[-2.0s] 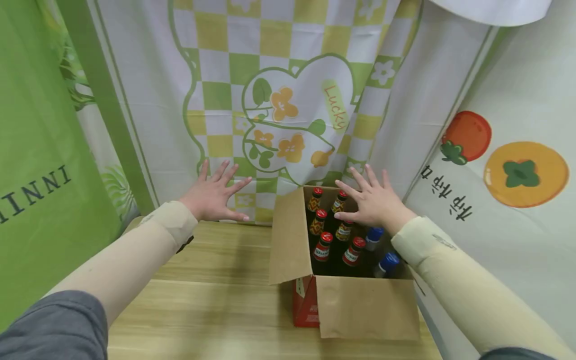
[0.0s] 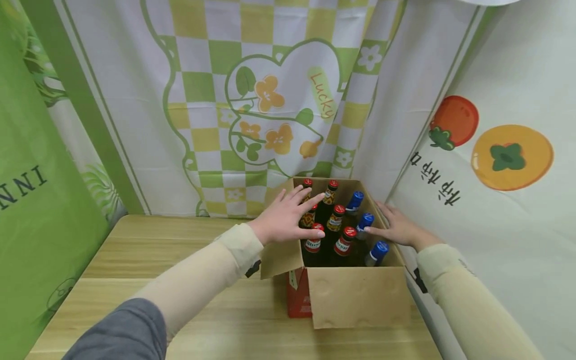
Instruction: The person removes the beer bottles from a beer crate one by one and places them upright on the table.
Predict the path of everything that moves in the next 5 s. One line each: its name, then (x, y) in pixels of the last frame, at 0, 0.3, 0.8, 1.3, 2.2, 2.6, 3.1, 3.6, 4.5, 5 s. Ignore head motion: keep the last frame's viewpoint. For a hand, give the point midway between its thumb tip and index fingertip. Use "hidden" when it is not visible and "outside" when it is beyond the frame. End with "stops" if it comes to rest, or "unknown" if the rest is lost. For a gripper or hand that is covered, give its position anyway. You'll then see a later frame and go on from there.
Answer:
green beer bottle with red and white neck label: (311, 252) (311, 252) (311, 252) (311, 252) (316, 257) (314, 248) (319, 240) (312, 214) (226, 198) (199, 222)
left hand: (327, 213) (336, 220) (337, 223) (333, 231) (326, 248) (331, 226) (340, 207) (317, 152) (224, 134) (203, 169)

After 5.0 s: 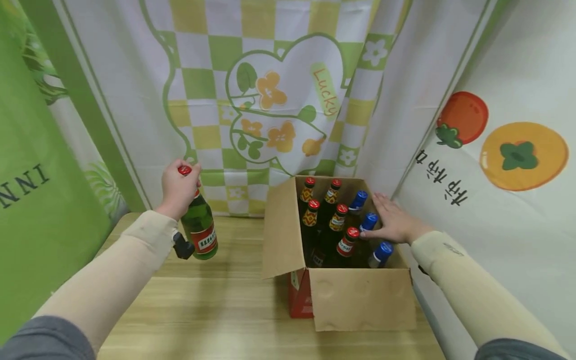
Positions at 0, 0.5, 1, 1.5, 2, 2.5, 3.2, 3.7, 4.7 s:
green beer bottle with red and white neck label: (199, 222) (217, 220) (232, 221) (241, 224) (246, 222) (242, 220) stops
green beer bottle with yellow neck label: (310, 225) (310, 225) (310, 225) (310, 225) (310, 225) (310, 225) (310, 229) (309, 242) (313, 221)
left hand: (204, 168) (223, 174) (236, 177) (247, 182) (253, 180) (288, 168) (318, 216) (319, 235) (342, 193)

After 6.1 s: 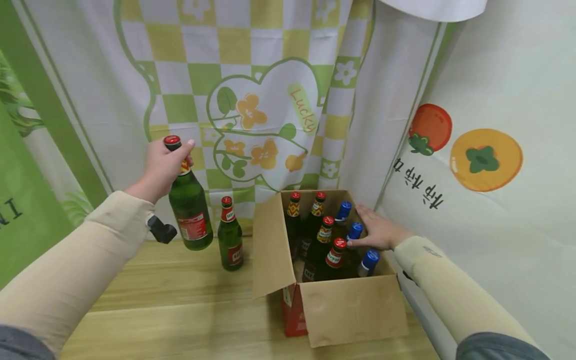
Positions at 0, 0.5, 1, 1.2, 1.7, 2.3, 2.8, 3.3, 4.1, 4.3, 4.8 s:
green beer bottle with yellow neck label: (188, 202) (182, 220) (188, 228) (191, 231) (198, 233) (200, 234) (205, 235) (222, 217) stops
green beer bottle with yellow neck label: (292, 219) (292, 219) (292, 219) (292, 219) (292, 219) (292, 219) (292, 219) (292, 219) (297, 218) (300, 232) (301, 237)
left hand: (199, 148) (193, 177) (199, 190) (203, 196) (208, 202) (212, 204) (215, 204) (255, 150) (305, 205) (313, 219) (313, 225)

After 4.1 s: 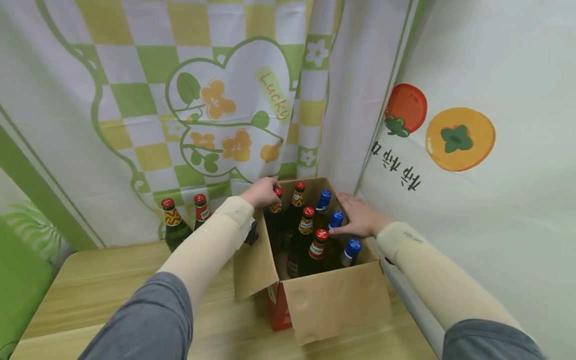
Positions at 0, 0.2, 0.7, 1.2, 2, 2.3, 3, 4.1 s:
green beer bottle with yellow neck label: (275, 215) (279, 229) (281, 235) (278, 226) (270, 193) (257, 181) (197, 193) (97, 250)
left hand: (284, 198) (293, 212) (294, 219) (292, 196) (267, 141) (241, 124) (194, 122) (100, 183)

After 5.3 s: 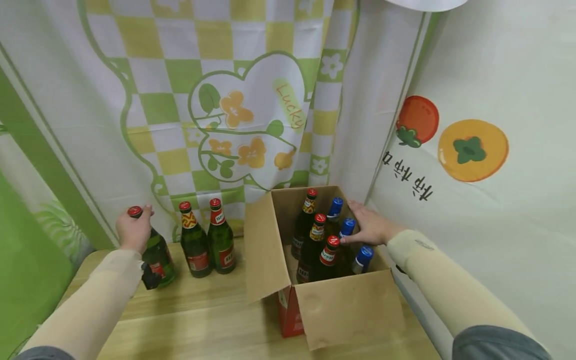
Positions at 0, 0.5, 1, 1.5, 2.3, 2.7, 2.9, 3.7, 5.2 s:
green beer bottle with yellow neck label: (154, 253) (160, 251) (164, 244) (168, 245) (165, 249) stops
left hand: (156, 206) (160, 206) (166, 201) (173, 204) (171, 180) (278, 193) (304, 202) (344, 246) (341, 231)

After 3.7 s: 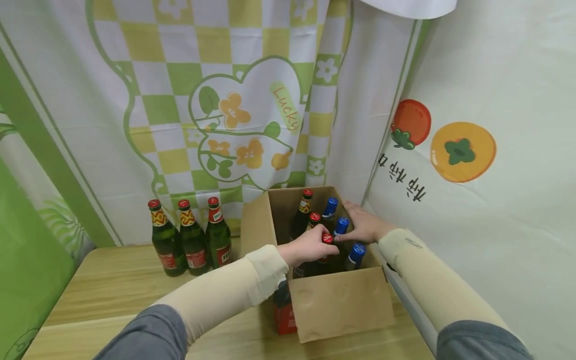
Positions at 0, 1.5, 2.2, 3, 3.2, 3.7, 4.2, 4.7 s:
green beer bottle with red and white neck label: (320, 262) (311, 257) (296, 227) (207, 195) (183, 208) (138, 236) (134, 248) (133, 251)
left hand: (337, 244) (334, 229) (304, 177) (199, 129) (183, 147) (140, 181) (136, 199) (134, 205)

